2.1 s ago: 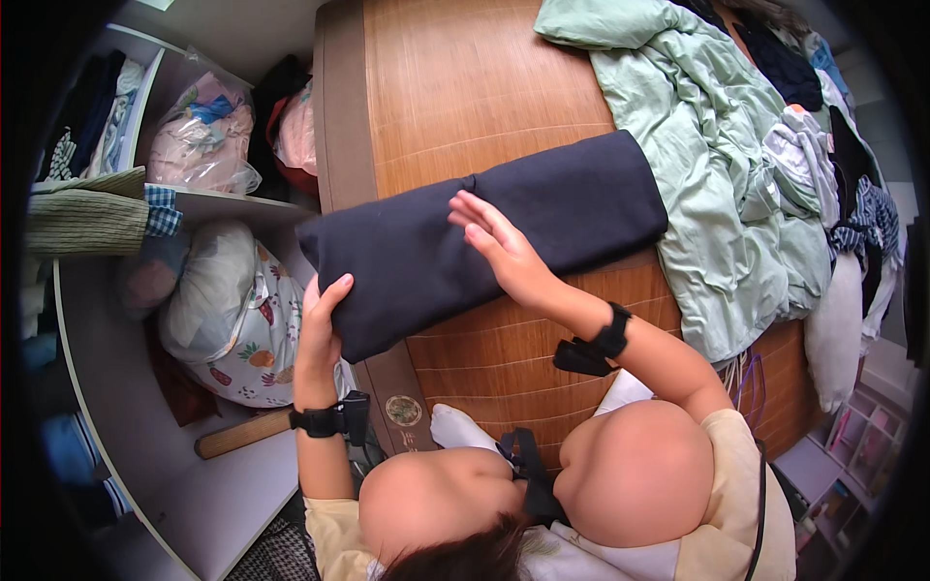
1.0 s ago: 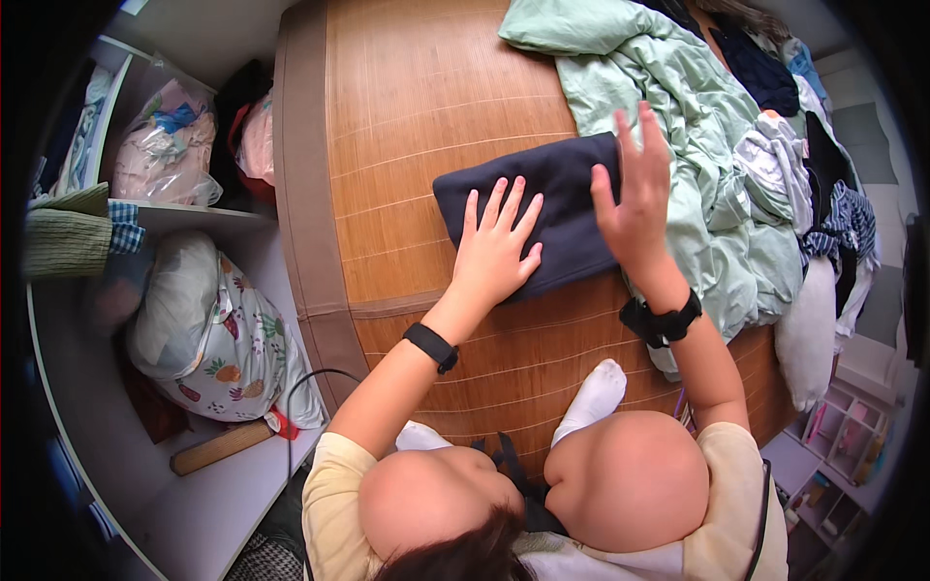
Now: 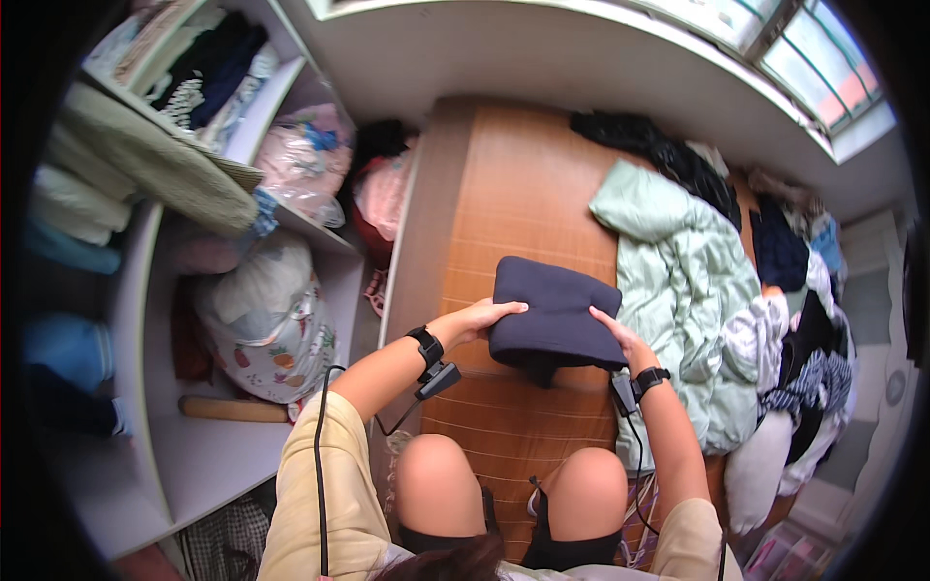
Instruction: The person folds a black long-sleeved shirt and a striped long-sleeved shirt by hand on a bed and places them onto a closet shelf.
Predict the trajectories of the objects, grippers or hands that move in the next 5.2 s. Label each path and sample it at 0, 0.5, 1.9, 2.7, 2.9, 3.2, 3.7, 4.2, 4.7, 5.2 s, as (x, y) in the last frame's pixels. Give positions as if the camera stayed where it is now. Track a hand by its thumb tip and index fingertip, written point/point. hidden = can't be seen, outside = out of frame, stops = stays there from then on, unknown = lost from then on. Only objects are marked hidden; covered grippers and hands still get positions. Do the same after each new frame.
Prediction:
black long-sleeved shirt: (557, 311) (406, 433) hidden hidden hidden hidden (141, 30) hidden (130, 27) hidden
left hand: (531, 305)/(527, 306) (369, 418)/(391, 374) unknown
right hand: (592, 309)/(582, 320) (554, 374)/(535, 382) unknown

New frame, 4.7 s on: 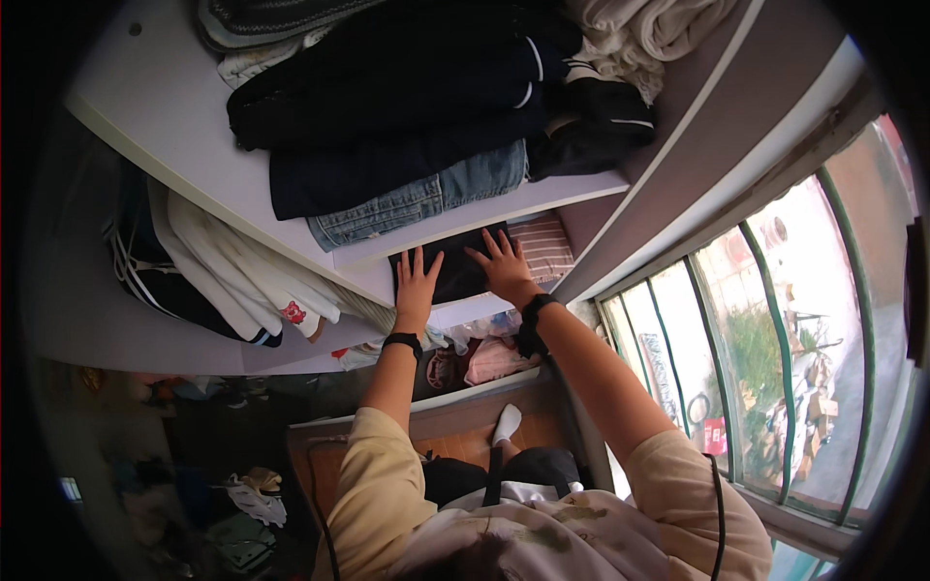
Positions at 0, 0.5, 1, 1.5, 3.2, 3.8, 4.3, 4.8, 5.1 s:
left hand: (423, 286)/(440, 251) (437, 382)/(435, 346) (386, 442)/(397, 421) (410, 495)/(427, 489) outside/(464, 580) outside outside (464, 575)/(483, 579) outside
right hand: (488, 277)/(467, 248) (546, 374)/(551, 339) (532, 579)/(537, 575) outside outside outside outside outside outside

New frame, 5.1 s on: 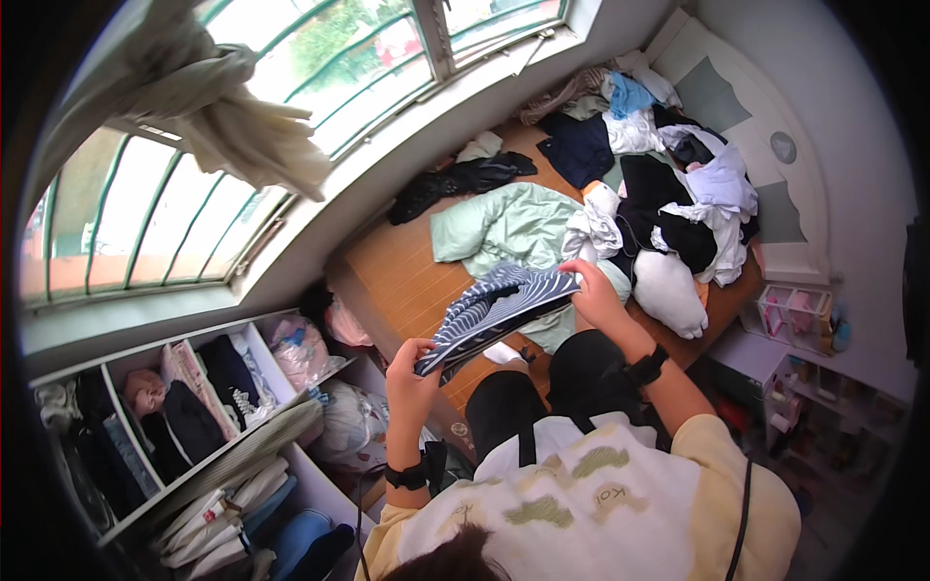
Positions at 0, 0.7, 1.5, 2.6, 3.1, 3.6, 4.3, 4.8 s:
blue and white striped long-sleeved shirt: (494, 308) (415, 561) outside outside outside outside outside outside
left hand: (438, 363)/(431, 345) (309, 441)/(312, 432) (347, 476)/(346, 470) (368, 522)/(349, 525) (317, 502)/(312, 499) (298, 516)/(297, 513) (294, 556)/(292, 550) (309, 569)/(307, 564)
right hand: (575, 290)/(567, 269) (555, 345)/(550, 321) (528, 371)/(540, 347) (517, 429)/(513, 427) (469, 404)/(471, 394) (448, 461)/(449, 457) (449, 468)/(448, 461) (468, 469)/(466, 462)

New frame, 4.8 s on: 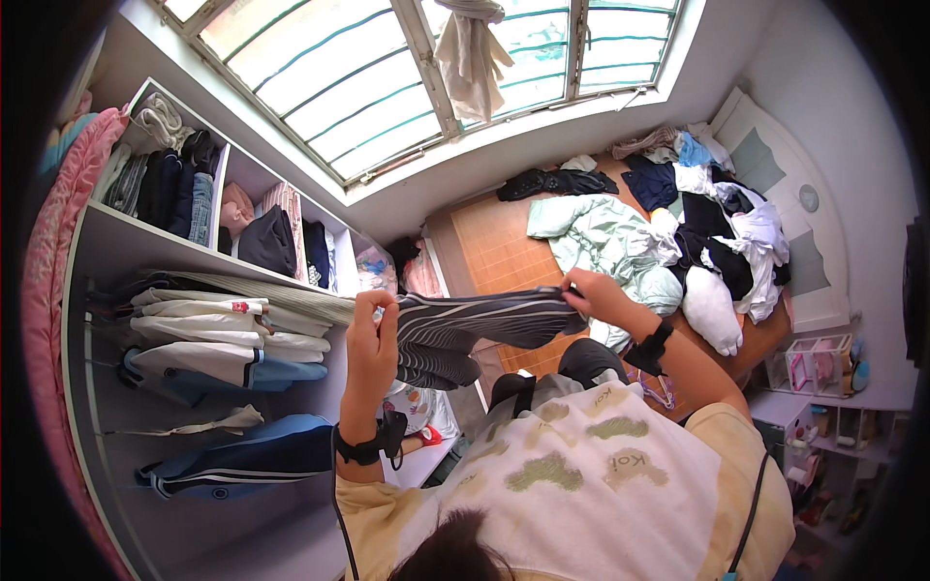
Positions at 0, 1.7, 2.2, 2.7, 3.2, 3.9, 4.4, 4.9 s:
blue and white striped long-sleeved shirt: (462, 325) (479, 294) (567, 261) (588, 279) (559, 268) (566, 231) (616, 210) (578, 249)
left hand: (390, 304)/(388, 302) (522, 358)/(521, 348) (537, 222)/(546, 211) (578, 230)/(581, 249) (487, 197)/(512, 203) (427, 235)/(436, 253) (510, 265)/(509, 269) (474, 299)/(459, 297)
right hand: (569, 297)/(569, 287) (541, 215)/(543, 205) (549, 227)/(539, 211) (594, 228)/(595, 214) (554, 277)/(546, 251) (631, 137)/(628, 133) (684, 105)/(682, 107) (658, 168)/(659, 168)

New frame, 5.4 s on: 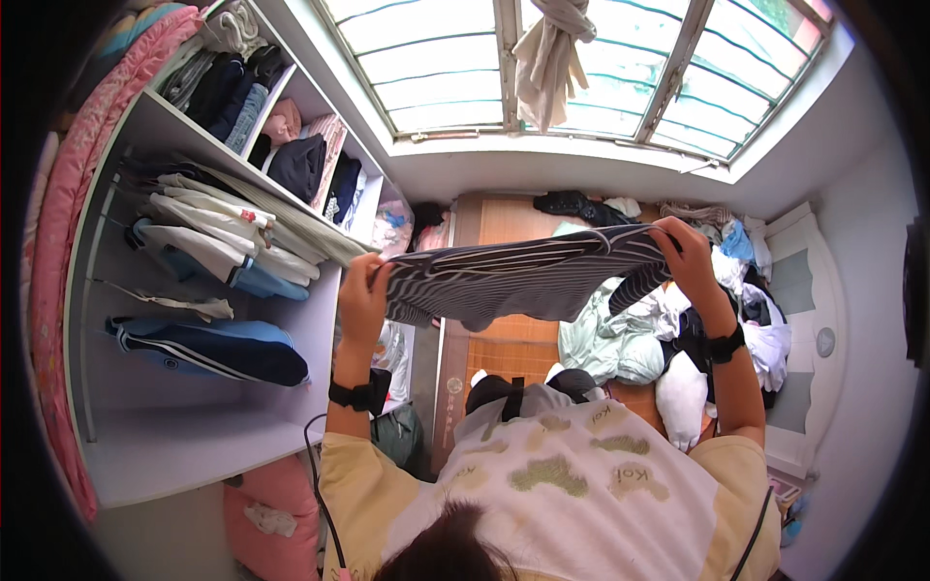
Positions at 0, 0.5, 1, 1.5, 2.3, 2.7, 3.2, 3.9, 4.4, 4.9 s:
blue and white striped long-sleeved shirt: (520, 276) (516, 305) (519, 316) (516, 303) (517, 307) (512, 309) (510, 312) (515, 310) stops
left hand: (386, 263)/(375, 260) (413, 332)/(395, 332) (434, 315)/(426, 320) (473, 266)/(467, 254) (474, 265)/(461, 255) (460, 314)/(449, 301) (413, 327)/(417, 327) (488, 315)/(492, 304) (452, 275)/(453, 262) (453, 261)/(455, 258)
right hand: (653, 233)/(656, 229) (624, 297)/(633, 301) (589, 290)/(602, 292) (543, 255)/(543, 243) (538, 280)/(540, 265) (542, 295)/(541, 282) (534, 303)/(535, 292) (568, 296)/(558, 296) (558, 306)/(562, 303) (559, 312)/(564, 309)

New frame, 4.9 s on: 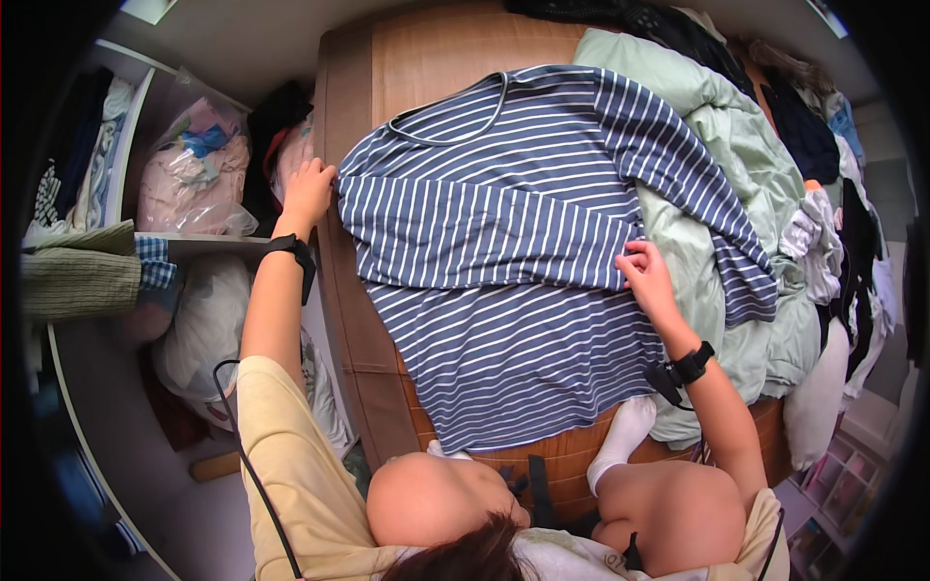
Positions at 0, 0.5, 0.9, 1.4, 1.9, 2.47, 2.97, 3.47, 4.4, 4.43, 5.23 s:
blue and white striped long-sleeved shirt: (501, 261) (495, 261) (489, 259) (488, 256) (487, 261) (506, 262) (509, 266) (497, 269) (499, 264) (500, 264) (482, 260)
left hand: (327, 185)/(332, 176) (317, 175)/(317, 165) (308, 156)/(317, 143) (328, 156)/(320, 130) (386, 223)/(380, 188) (470, 264)/(473, 224) (385, 247)/(426, 227) (479, 347)/(453, 298) (445, 343)/(436, 334) (439, 342)/(429, 334) (423, 350)/(412, 345)
right hand: (617, 260)/(625, 249) (609, 271)/(633, 263) (597, 281)/(611, 266) (603, 266)/(602, 256) (624, 252)/(619, 249) (741, 180)/(725, 170) (558, 282)/(520, 262) (616, 185)/(601, 185) (616, 137)/(616, 162) (605, 134)/(606, 151) (535, 94)/(527, 86)

